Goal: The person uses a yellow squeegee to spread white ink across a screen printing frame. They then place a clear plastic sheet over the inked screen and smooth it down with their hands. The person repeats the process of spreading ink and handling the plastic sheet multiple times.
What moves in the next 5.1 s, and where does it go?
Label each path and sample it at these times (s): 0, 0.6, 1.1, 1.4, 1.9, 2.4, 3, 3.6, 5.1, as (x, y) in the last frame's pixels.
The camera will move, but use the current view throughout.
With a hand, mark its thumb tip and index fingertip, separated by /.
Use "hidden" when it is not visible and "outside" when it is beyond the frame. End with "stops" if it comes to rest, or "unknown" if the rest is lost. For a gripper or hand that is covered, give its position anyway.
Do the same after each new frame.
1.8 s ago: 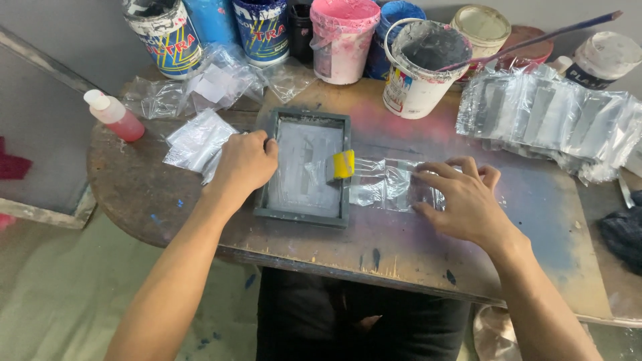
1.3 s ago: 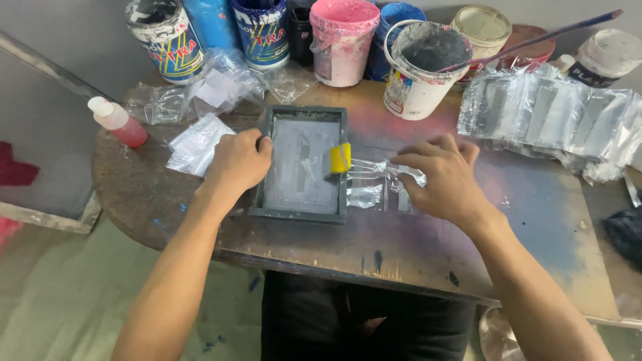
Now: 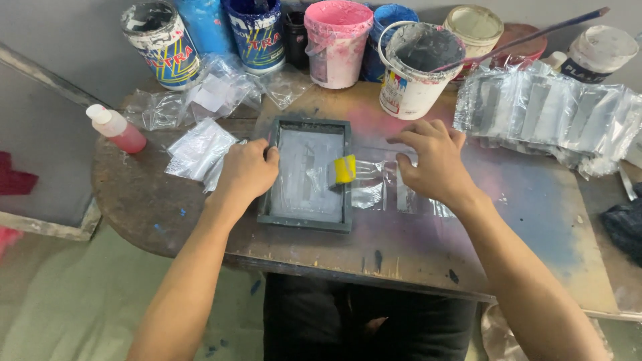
yellow squeegee: (344, 169) (344, 169) (344, 169) (344, 169) (344, 169) (344, 169) (286, 169) (234, 135) (203, 150)
left hand: (272, 150)/(268, 157) (274, 151)/(269, 156) (276, 150)/(271, 150) (277, 150)/(271, 150) (277, 147)/(271, 142) (278, 146)/(272, 141) (276, 150)/(276, 140) (268, 147)/(273, 141) (266, 147)/(271, 143)
right hand: (401, 161)/(394, 145) (430, 193)/(425, 174) (421, 201)/(421, 179) (421, 201)/(421, 179) (415, 173)/(412, 164) (378, 173)/(377, 167) (344, 163)/(354, 170) (314, 141)/(315, 134) (310, 154)/(318, 157)

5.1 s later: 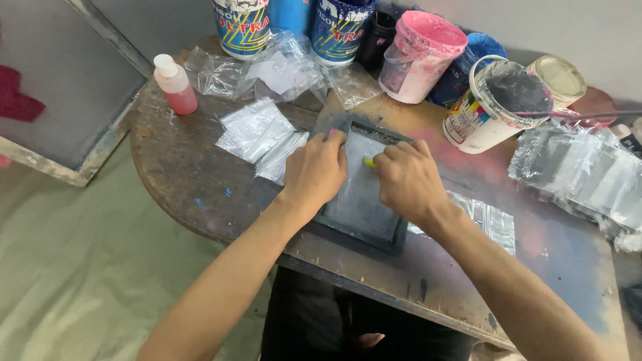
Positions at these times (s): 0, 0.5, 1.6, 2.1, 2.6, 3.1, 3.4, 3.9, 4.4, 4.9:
yellow squeegee: (369, 161) (370, 179) (380, 159) (363, 177) (380, 175) (370, 166) (361, 214) (374, 155) (361, 216) (380, 157)
right hand: (378, 165)/(383, 170) (383, 177)/(381, 177) (388, 160)/(390, 153) (373, 180)/(373, 184) (389, 174)/(390, 171) (378, 168)/(376, 170) (378, 211)/(370, 218) (380, 154)/(380, 155) (373, 209)/(365, 216) (387, 153)/(385, 153)

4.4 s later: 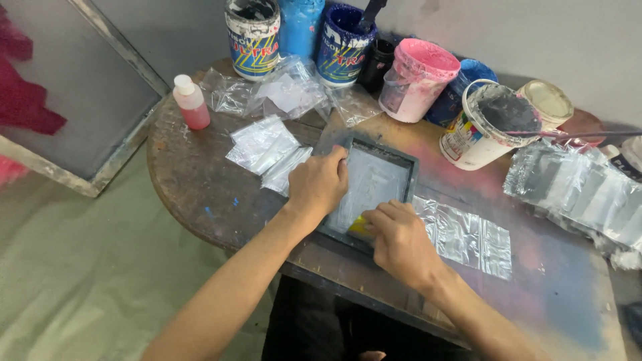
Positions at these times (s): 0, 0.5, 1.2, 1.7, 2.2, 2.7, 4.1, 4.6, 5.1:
small dark screen printing frame: (367, 196) (366, 201) (367, 203) (369, 201) (369, 200) (368, 199) (424, 205) (583, 289) (601, 305)
yellow squeegee: (361, 227) (380, 172) (403, 187) (619, 303) stops
dark cloth rag: (634, 319) (634, 319) (634, 319) (634, 319) (634, 319) (634, 319) (634, 319) (634, 319) (624, 301)
left hand: (342, 166)/(343, 162) (340, 165)/(342, 160) (340, 167)/(343, 161) (342, 167)/(343, 160) (345, 171)/(337, 163) (346, 169)/(338, 160) (398, 163)/(384, 155) (539, 240)/(521, 235) (556, 264)/(536, 267)
right hand: (372, 220)/(365, 226) (386, 168)/(384, 168) (417, 187)/(418, 176) (424, 184)/(421, 187) (442, 226)/(429, 206) (431, 231)/(424, 212) (527, 239)/(516, 221) outside outside

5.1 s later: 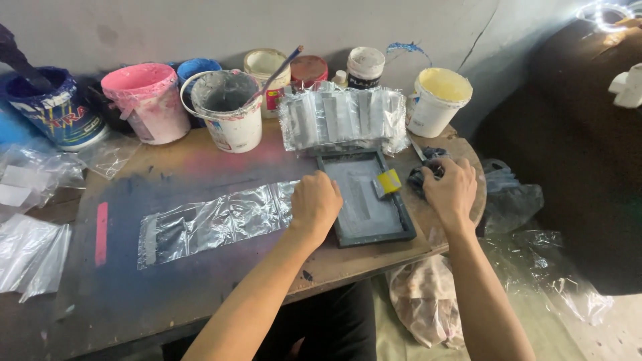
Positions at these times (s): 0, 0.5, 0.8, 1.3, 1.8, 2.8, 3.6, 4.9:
clear plastic strip with printed bars: (221, 221) (221, 221) (221, 221) (221, 221) (221, 221) (221, 221) (221, 221) (187, 217)
dark cloth rag: (429, 168) (434, 171) (390, 162) (266, 216) (251, 229) (405, 146) (402, 169) (402, 169)
left hand: (330, 184)/(323, 195) (418, 196)/(399, 187) (402, 198)/(403, 190) (246, 222)/(262, 238) (243, 241)/(251, 238) (235, 267)/(233, 234) (100, 225)/(112, 216) (135, 216)/(137, 218)
right hand: (425, 171)/(434, 164) (443, 164)/(447, 161) (393, 184)/(400, 179) (259, 221)/(258, 225) (234, 252)/(232, 240) (425, 170)/(418, 174) (303, 183)/(290, 170) (300, 180)/(299, 184)

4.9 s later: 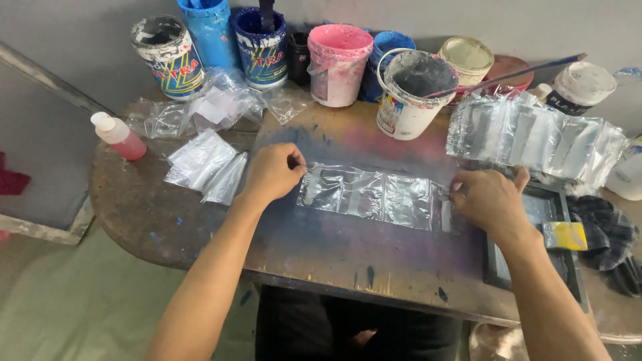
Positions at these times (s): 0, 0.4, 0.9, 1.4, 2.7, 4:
left hand: (301, 167)/(302, 170) (309, 164)/(311, 167) (306, 164)/(308, 157) (308, 167)/(306, 169) (307, 165)/(309, 158) (302, 155)/(306, 159)
right hand: (462, 193)/(454, 196) (462, 192)/(451, 198) (466, 193)/(458, 197) (465, 187)/(459, 187) (470, 186)/(465, 185) (471, 189)/(469, 189)

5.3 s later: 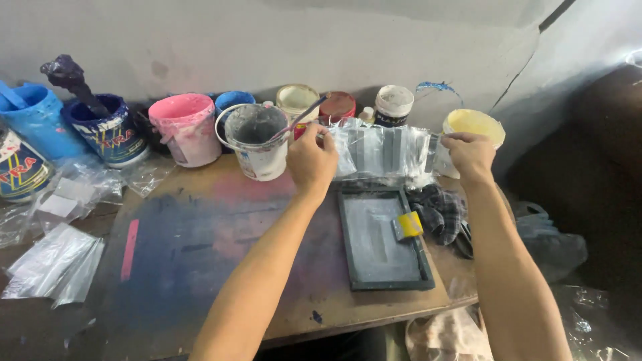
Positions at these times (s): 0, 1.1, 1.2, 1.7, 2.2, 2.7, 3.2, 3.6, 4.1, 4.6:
clear plastic strip with printed bars: (386, 150) (375, 155) (369, 147) stops
blank clear plastic strip: hidden hidden hidden hidden hidden (44, 268) (70, 272) (87, 244) (112, 203) (154, 185)
left hand: (327, 138)/(326, 138) (313, 141)/(311, 136) (314, 145)/(311, 142) (252, 198)/(250, 205) (81, 273)/(63, 272) (8, 283)/outside (39, 247)/(50, 252) (55, 247)/(48, 253) (68, 223)/(64, 222) (96, 247)/(104, 241)
right hand: (446, 141)/(448, 135) (441, 138)/(447, 125) (444, 136)/(448, 124) (279, 193)/(284, 196) (125, 227)/(119, 215) (66, 258)/(61, 257) (84, 242)/(78, 235) (113, 218)/(112, 209) (139, 191)/(149, 184) (201, 148)/(203, 149)

